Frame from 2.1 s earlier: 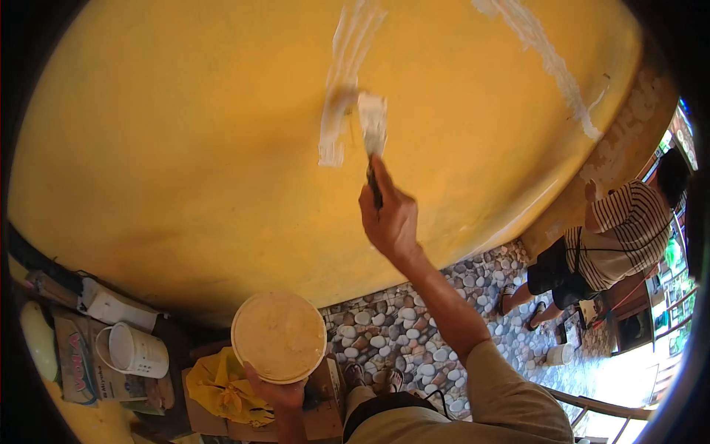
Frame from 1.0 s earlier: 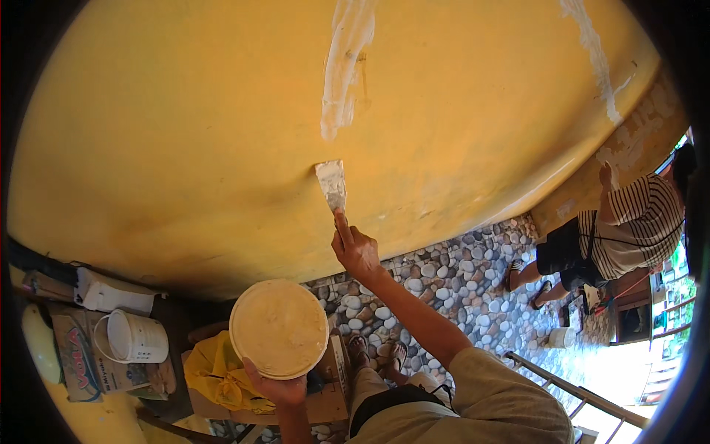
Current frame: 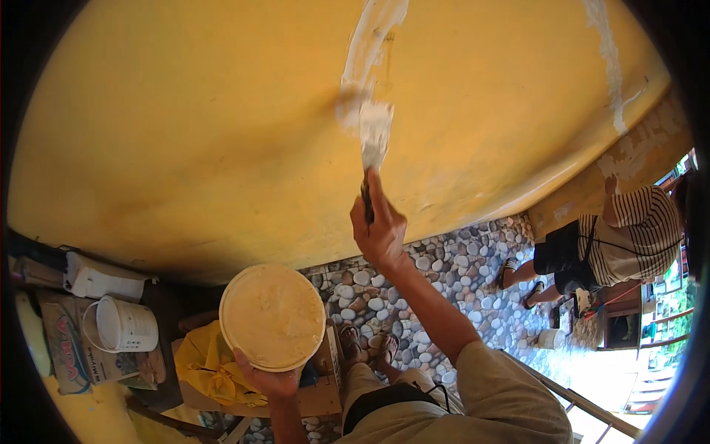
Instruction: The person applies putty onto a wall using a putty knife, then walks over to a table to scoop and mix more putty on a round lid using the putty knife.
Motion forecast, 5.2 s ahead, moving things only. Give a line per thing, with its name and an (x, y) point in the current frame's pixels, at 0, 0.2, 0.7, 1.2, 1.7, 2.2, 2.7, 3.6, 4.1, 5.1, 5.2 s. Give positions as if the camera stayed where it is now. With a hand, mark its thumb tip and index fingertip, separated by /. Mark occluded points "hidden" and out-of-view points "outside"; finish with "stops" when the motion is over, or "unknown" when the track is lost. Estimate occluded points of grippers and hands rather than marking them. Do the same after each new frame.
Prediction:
putty knife with black handle: (373, 158) (373, 112) (346, 200) (353, 191) (352, 132) (403, 77) (374, 91) (434, 305) (453, 302) hidden hidden
round lid with putty: (272, 317) (272, 319) (273, 324) (275, 323) (275, 324) (276, 328) (277, 339) (293, 339) (344, 323) (279, 328) (276, 329)
left hand: (234, 351)/(249, 321) (236, 355)/(248, 322) (236, 358)/(250, 325) (238, 357)/(251, 326) (239, 361)/(253, 325) (241, 365)/(253, 330) (242, 377)/(255, 339) (254, 374)/(270, 339) (298, 355)/(321, 318) (240, 363)/(258, 319) (245, 370)/(255, 321)
right hand: (361, 201)/(374, 169) (362, 157)/(382, 120) (346, 233)/(350, 205) (352, 225)/(357, 194) (349, 177)/(357, 142) (386, 129)/(403, 88) (362, 149)/(379, 107) (438, 311)/(433, 305) (462, 311)/(456, 305) unknown

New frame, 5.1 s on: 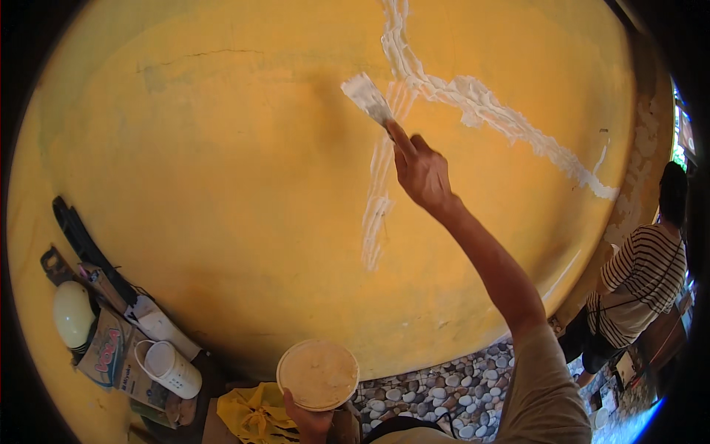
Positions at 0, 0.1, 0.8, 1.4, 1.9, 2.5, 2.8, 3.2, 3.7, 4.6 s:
putty knife with black handle: (382, 113) (377, 94) (376, 68) (377, 225) (374, 305) (366, 339) (366, 340) (379, 329) (421, 265) (391, 85)
round lid with putty: (317, 375) (316, 373) (329, 348) (321, 332) (332, 335) (336, 341) (330, 343) (324, 339) (325, 346) (335, 348)
left hand: (285, 390)/(305, 369) (289, 391)/(303, 369) (296, 365)/(315, 344) (292, 348)/(306, 329) (305, 353)/(317, 333) (311, 355)/(324, 339) (301, 359)/(316, 341) (291, 351)/(306, 334) (320, 371)/(290, 350) (301, 362)/(315, 340)
right hand: (401, 150)/(396, 123) (397, 128)/(390, 101) (401, 98)/(387, 76) (405, 238)/(388, 224) (400, 307)/(387, 301) (392, 346)/(382, 340) (382, 342)/(374, 339) (391, 331)/(380, 336) (439, 271)/(427, 277) (419, 104)/(402, 87)

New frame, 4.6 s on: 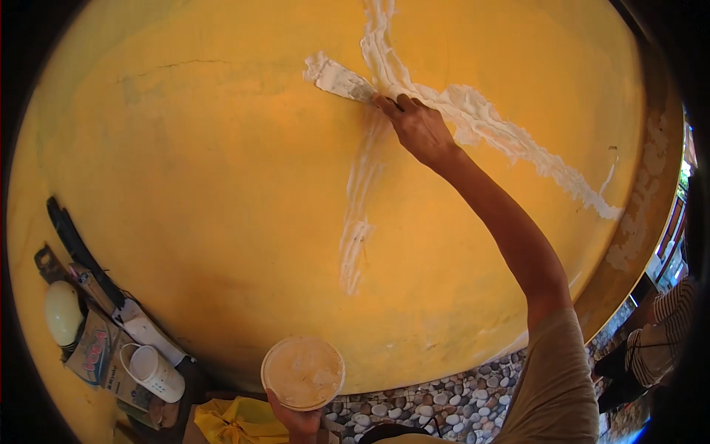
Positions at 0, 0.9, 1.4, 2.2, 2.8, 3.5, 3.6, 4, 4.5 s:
putty knife with black handle: (364, 93) (391, 87) (391, 76) (339, 67) (374, 58) (422, 101) (419, 91) (410, 69) (415, 129)
round lid with putty: (303, 373) (307, 368) (309, 365) (303, 361) (308, 360) (313, 356) (314, 355) (316, 352) (319, 352)
right hand: (397, 114)/(377, 95) (428, 108)/(408, 90) (429, 103)/(409, 80) (376, 84)/(350, 65) (418, 82)/(388, 62) (445, 131)/(431, 107) (444, 124)/(430, 100) (424, 107)/(418, 82) (427, 166)/(423, 136)

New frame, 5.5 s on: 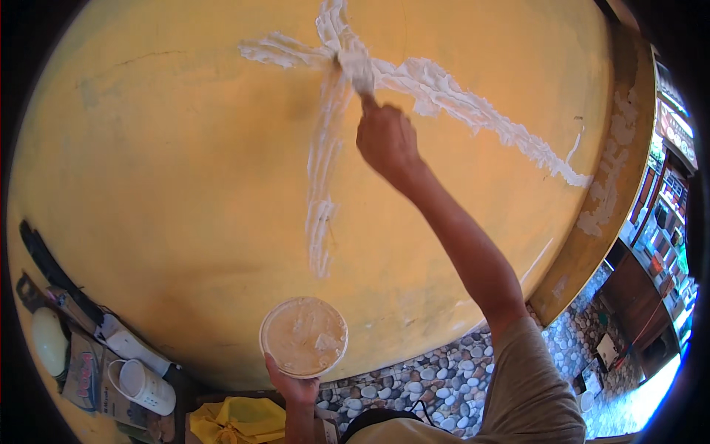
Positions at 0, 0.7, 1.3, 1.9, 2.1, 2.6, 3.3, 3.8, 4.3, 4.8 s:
putty knife with black handle: (364, 87) (395, 307) (467, 343) (488, 371) (490, 372) (481, 377) (484, 381) (486, 383) stops
round lid with putty: (303, 337) (323, 326) (382, 324) (399, 330) (396, 330) (399, 332) (410, 335) (420, 335) (420, 337) (427, 338)
left hand: (265, 355)/(284, 333) (285, 339)/(304, 321) (346, 326)/(363, 318) (366, 326)/(383, 321) (365, 328)/(381, 323) (368, 330)/(386, 325) (379, 332)/(396, 325) (388, 332)/(404, 323) (389, 333)/(406, 325) (396, 333)/(411, 326)
right hand: (364, 127)/(368, 103) (420, 312)/(411, 300) (467, 363)/(463, 361) (476, 391)/(482, 382) (477, 390)/(485, 381) (475, 393)/(478, 390) (477, 398)/(478, 394) (479, 399)/(480, 397) stops

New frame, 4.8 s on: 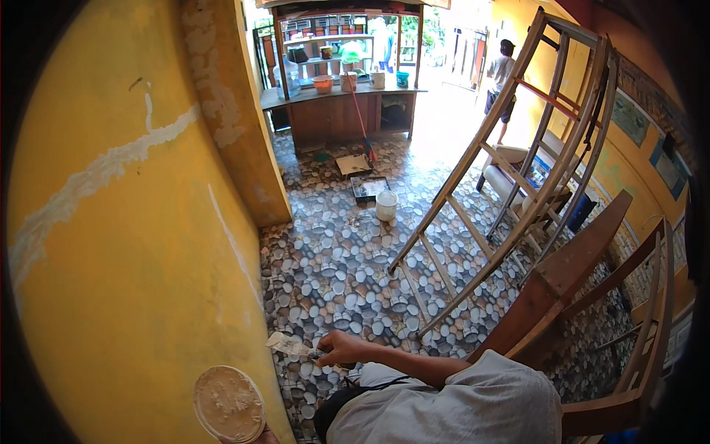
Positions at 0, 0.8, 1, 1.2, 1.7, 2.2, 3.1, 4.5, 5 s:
putty knife with black handle: (306, 351) (306, 350) (307, 350) (310, 349) (305, 349) (297, 352) (293, 351) (290, 359) (289, 368)
right hand: (319, 364)/(322, 357) (320, 362)/(320, 356) (319, 363)/(321, 359) (323, 362)/(321, 355) (321, 364)/(318, 350) (317, 358)/(311, 348) (315, 358)/(310, 347) (313, 363)/(304, 352) (314, 371)/(304, 360)

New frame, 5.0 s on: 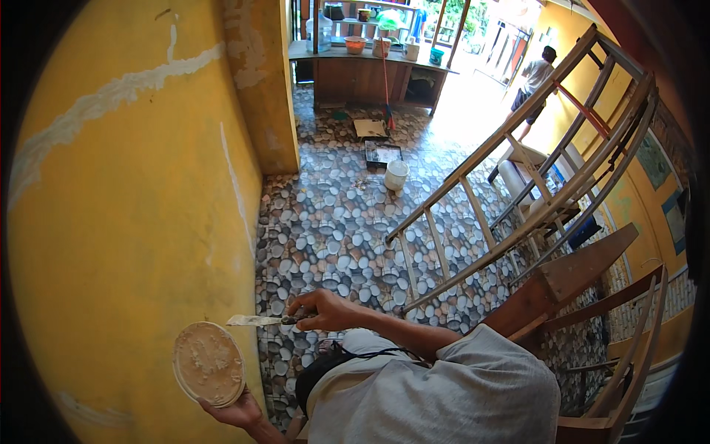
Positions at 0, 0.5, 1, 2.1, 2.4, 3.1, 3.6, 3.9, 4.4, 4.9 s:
putty knife with black handle: (274, 321) (274, 323) (276, 321) (259, 332) (250, 337) (245, 338) (250, 325) (159, 307) (84, 318) hidden
round lid with putty: (209, 364) (208, 362) (211, 357) (205, 358) (202, 355) (209, 354) (211, 357) (165, 368) (171, 418) outside
left hand: (198, 397)/(199, 375) (198, 395)/(199, 373) (198, 392)/(198, 364) (196, 392)/(194, 364) (198, 390)/(195, 363) (200, 386)/(199, 358) (202, 392)/(200, 363) (165, 411)/(158, 381) outside/(163, 426) outside
right hand: (300, 327)/(292, 314) (299, 329)/(290, 316) (298, 326)/(291, 314) (289, 326)/(271, 316) (281, 330)/(265, 322) (271, 330)/(256, 322) (268, 326)/(254, 311) (188, 304)/(179, 293) (104, 308)/(94, 296) unknown

